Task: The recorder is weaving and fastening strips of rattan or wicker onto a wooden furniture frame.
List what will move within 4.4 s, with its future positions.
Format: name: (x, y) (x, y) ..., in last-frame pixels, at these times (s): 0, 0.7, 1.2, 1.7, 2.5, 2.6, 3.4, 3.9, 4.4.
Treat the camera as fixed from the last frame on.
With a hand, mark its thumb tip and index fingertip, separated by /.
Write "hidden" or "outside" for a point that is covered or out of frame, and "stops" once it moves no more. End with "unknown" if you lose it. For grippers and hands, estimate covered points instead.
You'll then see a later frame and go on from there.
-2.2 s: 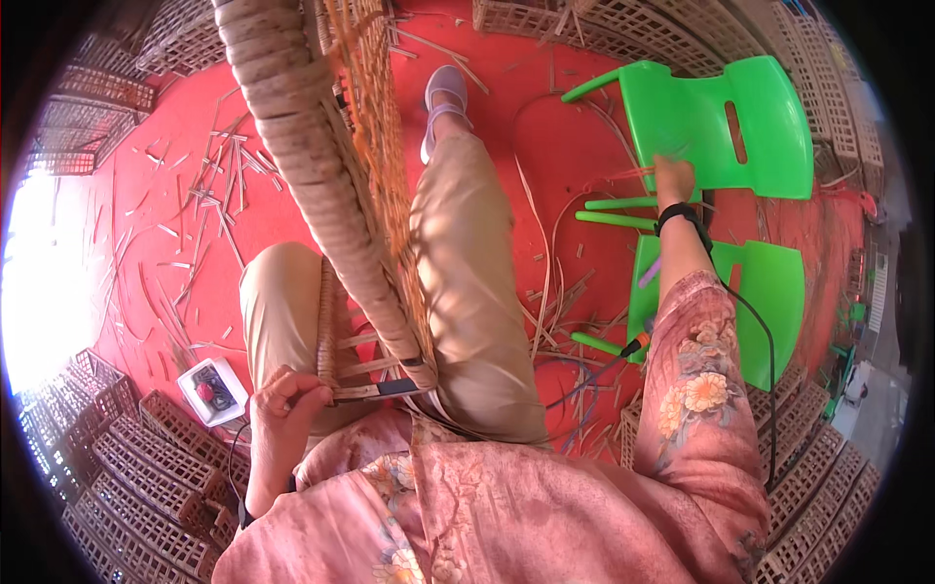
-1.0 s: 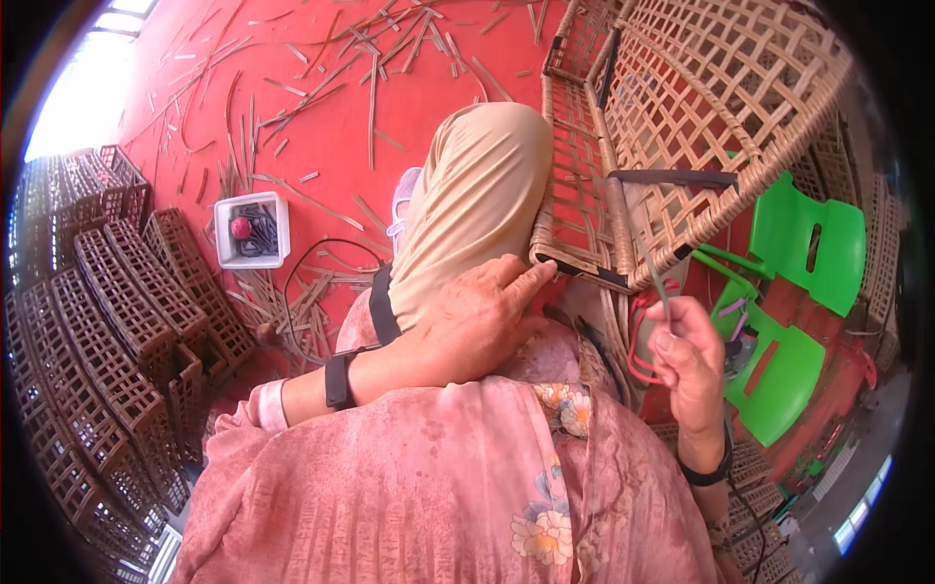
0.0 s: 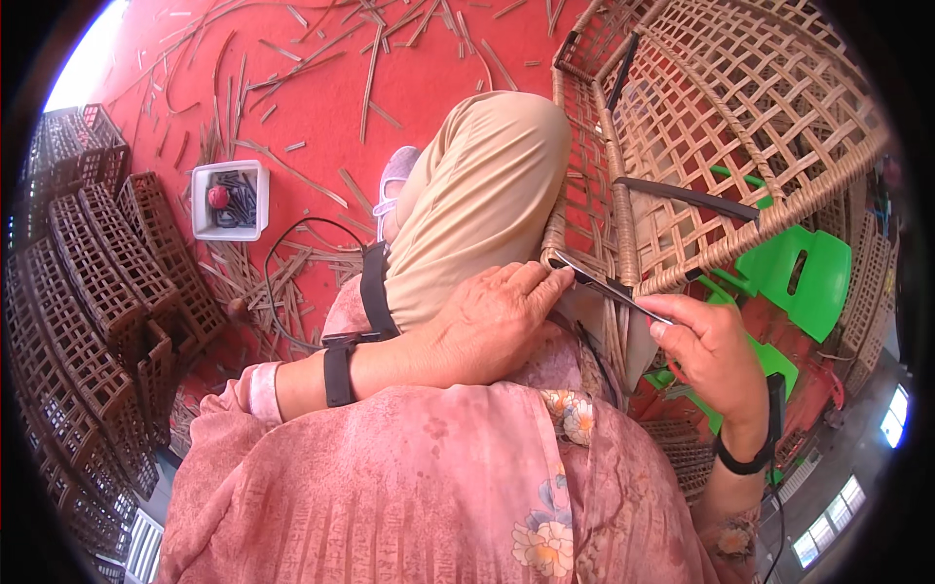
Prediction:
red-handled scissors: (650, 312) (631, 312) (597, 314) (616, 302) (610, 297) stops
left hand: (551, 333)/(570, 275) (549, 333)/(566, 275) (552, 326)/(563, 280) (562, 269)/(550, 264) (553, 260)/(554, 240) (550, 257)/(552, 239) (544, 259)/(540, 247) (539, 256)/(537, 244) (534, 244)/(527, 237)
right hand: (659, 329)/(647, 307) (649, 340)/(639, 310) (615, 347)/(614, 329) (628, 314)/(626, 296) (627, 305)/(622, 297) (626, 305)/(623, 299) (635, 301)/(635, 309) stops

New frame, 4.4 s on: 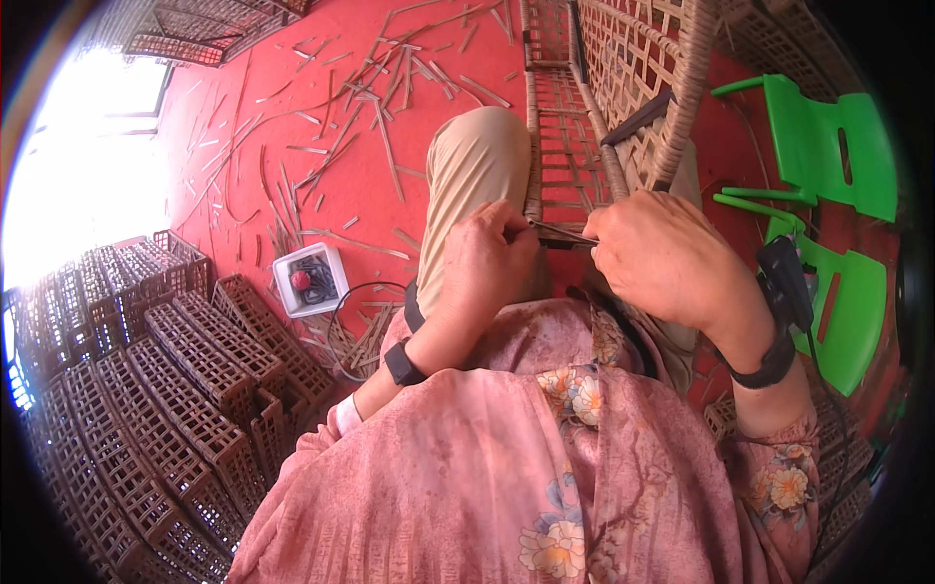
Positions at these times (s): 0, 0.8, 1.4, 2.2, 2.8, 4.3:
woven wicker furniture frame: (617, 88) (615, 91) (607, 88) (601, 85) (606, 85) (599, 75)
red-handled scissors: (587, 241) (584, 228) (557, 230) (557, 227) (559, 230) (583, 214)
left hand: (524, 231)/(517, 227) (539, 220)/(516, 211) (528, 233)/(532, 208) (537, 238)/(538, 231) (532, 234)/(543, 228) (530, 235)/(541, 225)
right hand: (609, 244)/(618, 253) (566, 246)/(572, 223) (541, 247)/(559, 221) (549, 246)/(560, 219) (549, 246)/(559, 212) (556, 219)/(569, 211)

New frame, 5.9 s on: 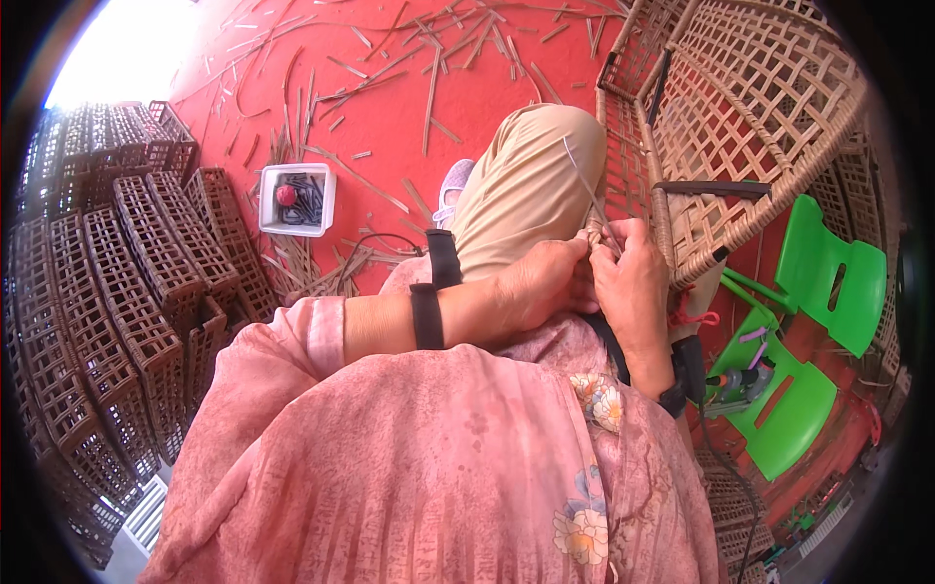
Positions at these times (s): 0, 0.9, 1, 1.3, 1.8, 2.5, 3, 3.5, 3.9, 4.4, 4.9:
woven wicker furniture frame: (701, 134) (702, 129) (700, 126) (698, 121) (693, 115) (694, 121) (698, 127) (707, 135) (702, 141) (698, 134) (697, 134)
red-handled scissors: (614, 241) (633, 229) (633, 230) (650, 229) (651, 235) (655, 241) (649, 239) (710, 296) (706, 295) (703, 279) (705, 258)
left hand: (586, 241)/(610, 262) (584, 245)/(609, 265) (584, 246)/(608, 266) (597, 250)/(617, 270) (600, 248)/(612, 258) (597, 255)/(602, 263) (612, 236)/(602, 273) (608, 238)/(588, 276) (608, 248)/(588, 280) stops
right hand: (603, 242)/(615, 231) (603, 236)/(619, 228) (604, 235)/(619, 227) (618, 238)/(624, 229) (623, 238)/(627, 223) (621, 244)/(627, 229) (619, 239)/(620, 233) (708, 297)/(706, 270) (715, 297)/(703, 266) (713, 280)/(699, 253) (715, 260)/(698, 244)

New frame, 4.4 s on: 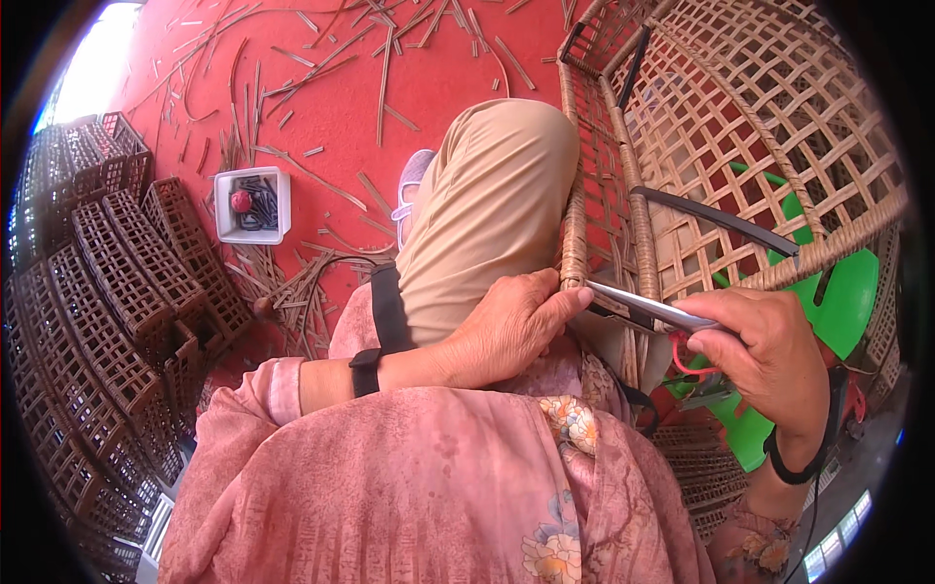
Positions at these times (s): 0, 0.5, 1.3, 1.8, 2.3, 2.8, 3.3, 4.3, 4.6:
woven wicker furniture frame: (701, 149) (700, 150) (703, 157) (709, 156) (714, 166) (727, 179) (685, 116) (679, 168) (688, 163)
red-handled scissors: (690, 321) (685, 299) (571, 385) (668, 450) (715, 481) (726, 384) (774, 285) (790, 266) (790, 266)
gray pneumatic staple gun: (735, 375) (735, 375) (735, 375) (735, 375) (735, 375) (735, 375) (735, 375) (730, 377) (751, 404)
left hand: (583, 291)/(562, 316) (590, 292)/(564, 319) (582, 276)/(569, 314) (585, 265)/(571, 310) (569, 307)/(552, 294) (571, 283)/(557, 234) (547, 275)/(527, 228) (548, 228)/(539, 240) (569, 184)/(589, 207)
right hand: (700, 343)/(688, 311) (706, 325)/(688, 302) (635, 379)/(634, 336) (673, 407)/(700, 366) (700, 416)/(708, 380) (720, 343)/(716, 325) (759, 262)/(756, 262) (719, 360)/(720, 357) (754, 398)/(758, 395)

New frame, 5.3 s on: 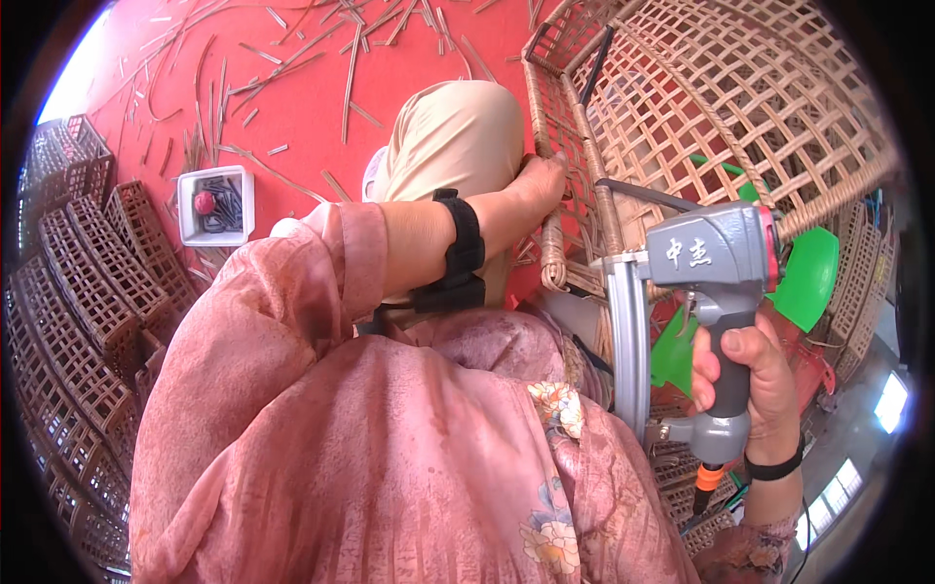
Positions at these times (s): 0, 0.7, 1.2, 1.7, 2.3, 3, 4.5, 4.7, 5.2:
woven wicker furniture frame: (679, 131) (687, 135) (690, 137) (690, 139) (678, 153) (673, 170) (746, 200) (746, 213) (756, 172)
gray pneumatic staple gun: (704, 299) (671, 270) (656, 266) (662, 262) (726, 385) (682, 369) (731, 465) stops
left hand: (564, 160)/(571, 180) (543, 163)/(556, 190) (564, 160)/(579, 192) (584, 153)/(597, 188) (572, 183)/(578, 213) (539, 235)/(532, 219) (543, 406)/(568, 391) (549, 411)/(590, 400) (679, 309)/(702, 279)
right hand: (730, 338)/(703, 322) (692, 303)/(685, 320) (677, 289)/(677, 308) (671, 288)/(652, 294) (746, 413)/(719, 369) (668, 356)/(685, 355) (720, 319)/(775, 276) (728, 322)/(783, 278) (791, 199)/(788, 174)

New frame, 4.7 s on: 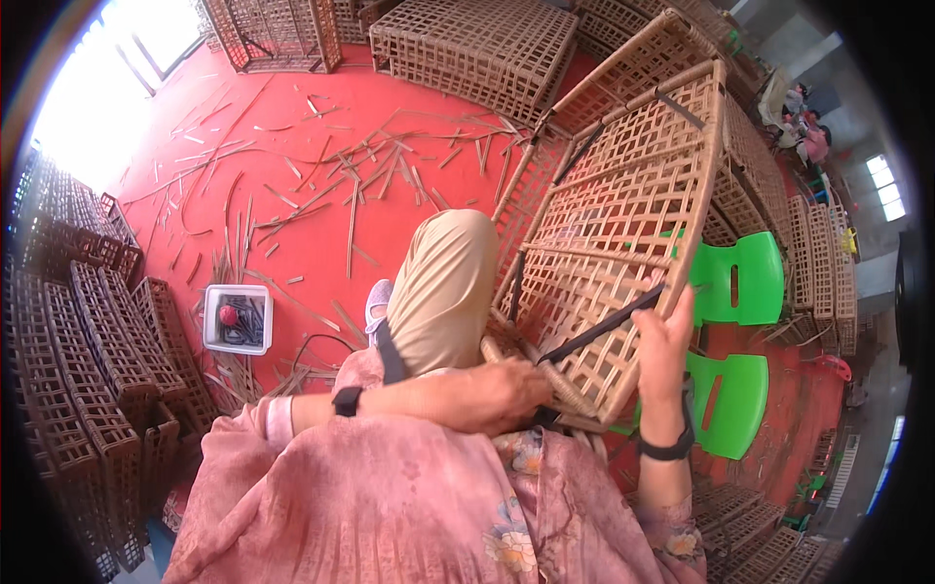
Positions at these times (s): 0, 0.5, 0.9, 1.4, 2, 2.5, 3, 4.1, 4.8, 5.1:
woven wicker furniture frame: (611, 226) (623, 204) (634, 221) (653, 206) (630, 190) (626, 188) (624, 188) (639, 197) stops
bunch of rattan strips: hidden (687, 383) (680, 388) (698, 388) (707, 293) (705, 268) (706, 229) (626, 222) (668, 373) (672, 374)
left hand: (522, 419)/(553, 403) (592, 309)/(603, 286) (597, 302)/(620, 273) (621, 291)/(622, 278) (631, 261)/(630, 254) (618, 228)/(613, 239) (617, 234)/(615, 246) (606, 313)/(614, 296) (627, 311)/(631, 297) (631, 307)/(635, 297)
right hand: (644, 311)/(674, 260) (669, 211)/(667, 198) (669, 347)/(676, 322) (745, 365)/(754, 340) (699, 279)/(675, 254) (708, 270)/(686, 280) (713, 229)/(692, 239) (709, 219)/(714, 203) (598, 348)/(612, 321) (593, 344)/(609, 318)

